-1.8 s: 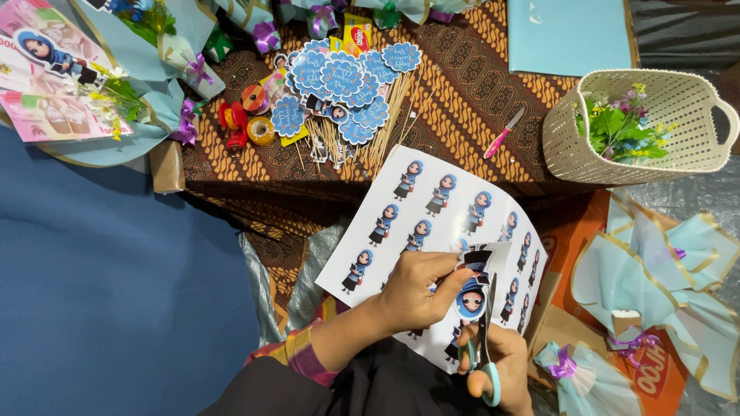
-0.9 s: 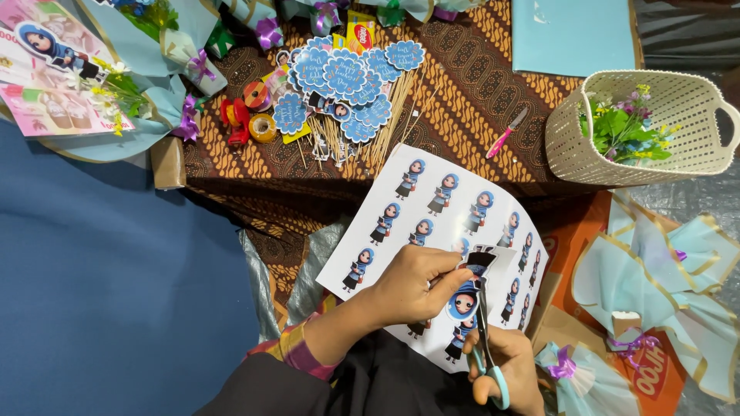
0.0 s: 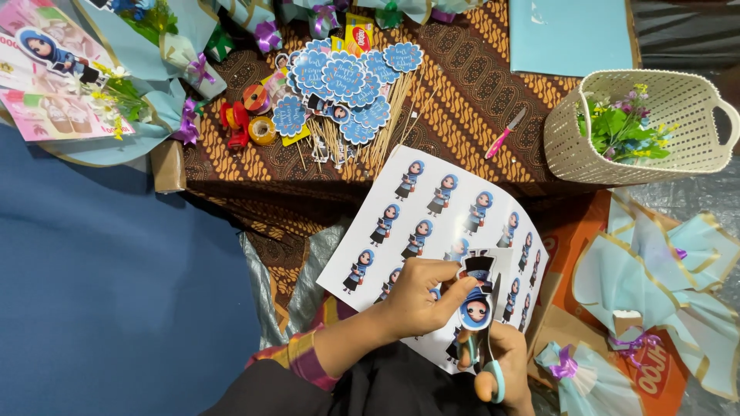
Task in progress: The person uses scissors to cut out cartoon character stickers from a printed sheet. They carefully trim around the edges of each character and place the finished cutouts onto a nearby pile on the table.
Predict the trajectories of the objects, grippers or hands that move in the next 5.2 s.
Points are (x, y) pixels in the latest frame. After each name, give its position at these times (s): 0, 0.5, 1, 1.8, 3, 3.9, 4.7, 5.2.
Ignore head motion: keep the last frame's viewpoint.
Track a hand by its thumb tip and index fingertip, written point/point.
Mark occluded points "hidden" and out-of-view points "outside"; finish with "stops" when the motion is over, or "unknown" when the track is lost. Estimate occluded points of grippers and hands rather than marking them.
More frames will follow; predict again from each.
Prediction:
cartoon girl sticker cutout: (476, 291) (478, 295) (475, 298) (492, 317) (492, 311) (483, 299) stops
left hand: (472, 278)/(437, 297) (473, 283)/(444, 306) (474, 286)/(444, 303) (494, 304)/(476, 320) (491, 299)/(471, 322) (473, 279)/(462, 303) (476, 284)/(450, 299) (477, 286)/(445, 300)
right hand: (488, 386)/(462, 343) (491, 388)/(464, 346) (492, 392)/(465, 340) (511, 396)/(471, 321) (493, 380)/(472, 313) (470, 366)/(458, 317) (504, 368)/(460, 344) (502, 376)/(464, 344)

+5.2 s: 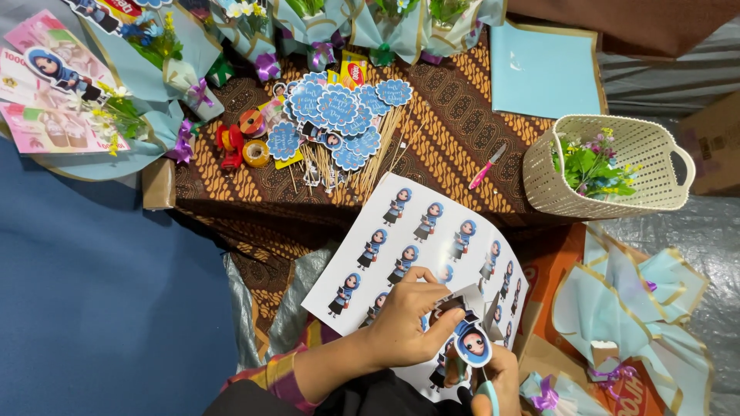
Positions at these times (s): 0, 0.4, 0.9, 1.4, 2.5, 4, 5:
scissors with light blue handles: (478, 362) (478, 361) (480, 360) (481, 357) (466, 354) stops
cartoon girl sticker cutout: (464, 327) (468, 328) (463, 327) (461, 327) (452, 315) stops
left hand: (459, 309)/(429, 322) (460, 311)/(438, 326) (460, 308)/(430, 319) (458, 308)/(432, 318) (451, 285)/(424, 301) (452, 284)/(423, 302) (453, 286)/(429, 304)
right hand: (482, 397)/(447, 368) (474, 391)/(448, 370) (489, 404)/(457, 381) (491, 396)/(448, 370) (468, 398)/(441, 367) (466, 398)/(440, 364) (455, 395)/(443, 361)

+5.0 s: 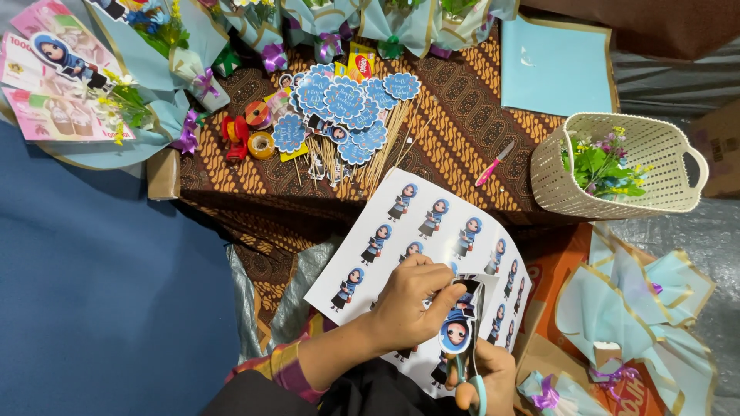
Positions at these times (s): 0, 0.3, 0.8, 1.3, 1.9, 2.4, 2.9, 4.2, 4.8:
cartoon girl sticker cutout: (460, 314) (463, 311) (465, 314) (458, 317) (453, 320) (453, 320) (466, 324) (465, 336) (463, 336)
left hand: (460, 284)/(436, 301) (458, 287)/(435, 307) (463, 290)/(435, 308) (461, 292)/(431, 307) (458, 298)/(431, 310) (458, 298)/(425, 308) (464, 299)/(436, 316) (469, 308)/(446, 325) (466, 308)/(436, 324)
right hand: (459, 393)/(446, 359) (454, 389)/(445, 357) (477, 395)/(456, 371) (488, 404)/(454, 359) (482, 403)/(460, 374) (477, 409)/(458, 369) (486, 407)/(446, 356) (482, 372)/(448, 376) (480, 407)/(453, 385)

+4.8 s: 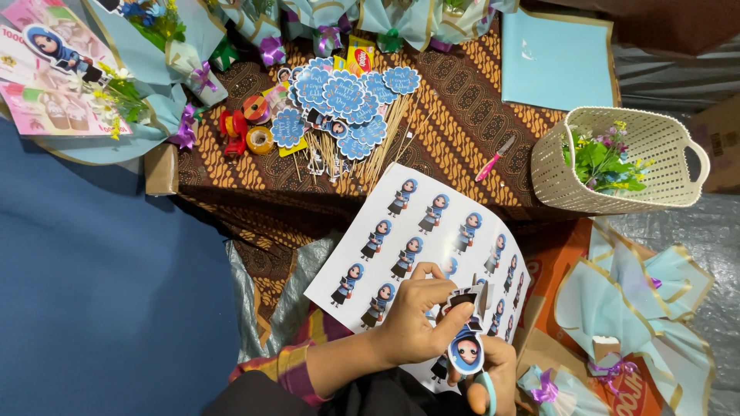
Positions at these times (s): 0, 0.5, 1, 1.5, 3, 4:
right hand: (483, 402)/(455, 380) (481, 401)/(458, 377) (475, 399)/(454, 376) (467, 365)/(454, 374) (475, 395)/(461, 366) (495, 402)/(470, 358)

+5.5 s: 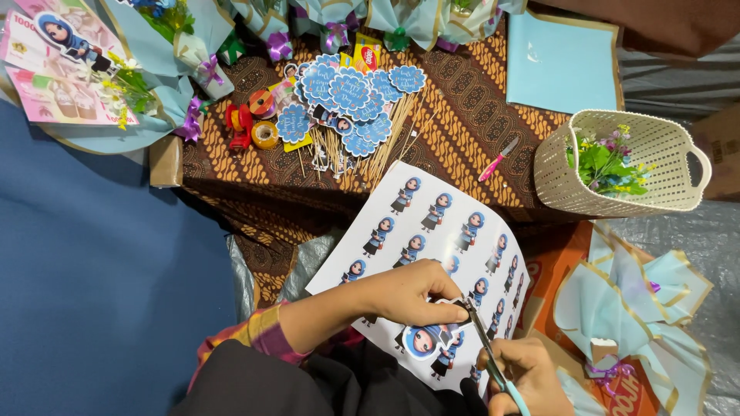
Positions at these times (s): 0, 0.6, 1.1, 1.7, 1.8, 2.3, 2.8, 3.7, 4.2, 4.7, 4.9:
scissors with light blue handles: (490, 356) (487, 349) (491, 345) (495, 337) (492, 336) (486, 333) (489, 336) (517, 312) (526, 302) (567, 279) (540, 275)
cartoon girl sticker cutout: (442, 328) (447, 325) (460, 329) (475, 347) (477, 348) (477, 347) (474, 349) (464, 307) (473, 287) (492, 293) (479, 303)
white paper offcut: hidden hidden hidden hidden hidden hidden hidden (400, 256) (410, 244) (409, 257) (409, 257)
left hand: (463, 315)/(424, 310) (468, 307)/(432, 312) (486, 302)/(467, 300) (485, 299)/(467, 316) (482, 298)/(463, 316) (478, 301)/(456, 319) (479, 302)/(455, 323) (470, 268)/(467, 270) (457, 253)/(451, 254) (471, 314)/(479, 290) (470, 333)/(465, 327)
right hand: (497, 403)/(496, 383) (493, 398)/(476, 365) (505, 391)/(464, 354) (493, 372)/(454, 349) (493, 373)/(462, 328) (458, 344)/(446, 363) (474, 364)/(475, 363) (480, 342)/(479, 306) (478, 304)/(494, 288) (524, 279)/(542, 266) (497, 282)/(516, 266)

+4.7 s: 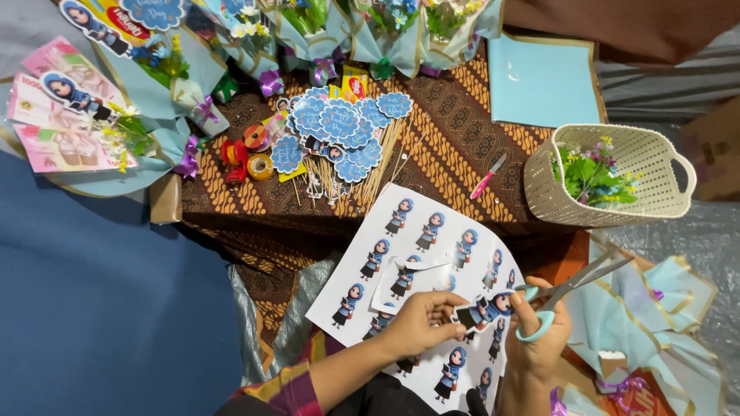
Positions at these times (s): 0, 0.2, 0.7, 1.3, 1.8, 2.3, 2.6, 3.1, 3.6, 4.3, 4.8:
scissors with light blue handles: (556, 294) (530, 290) (516, 288) (489, 279) (497, 269) (493, 265) (485, 263) (477, 259) (480, 256) (586, 305) (532, 290)
cartoon girl sticker cutout: (484, 311) (474, 320) (461, 322) (443, 314) (400, 267) (334, 167) (328, 110) (347, 116) stops
cartoon girl sticker cutout: (324, 149) (324, 149) (324, 149) (324, 149) (324, 149) (318, 146) (316, 144) (312, 141) (304, 124) (327, 136) (327, 136)
left hand: (464, 334)/(471, 309) (465, 353)/(461, 347) (469, 344)/(466, 346) (449, 315)/(450, 306) (397, 268)/(396, 239) (338, 185)/(321, 153) (319, 121)/(300, 83) (312, 162)/(319, 136) (311, 116)/(289, 91) (304, 270)/(306, 268) (325, 236)/(324, 237)
right hand: (514, 295)/(531, 281) (489, 300)/(506, 282) (476, 296)/(491, 280) (450, 294)/(461, 274) (473, 265)/(487, 260) (466, 263)/(479, 260) (458, 264)/(474, 258) (455, 255)/(469, 251) (457, 258)/(471, 251) (569, 296)/(567, 290) (503, 285)/(520, 281)

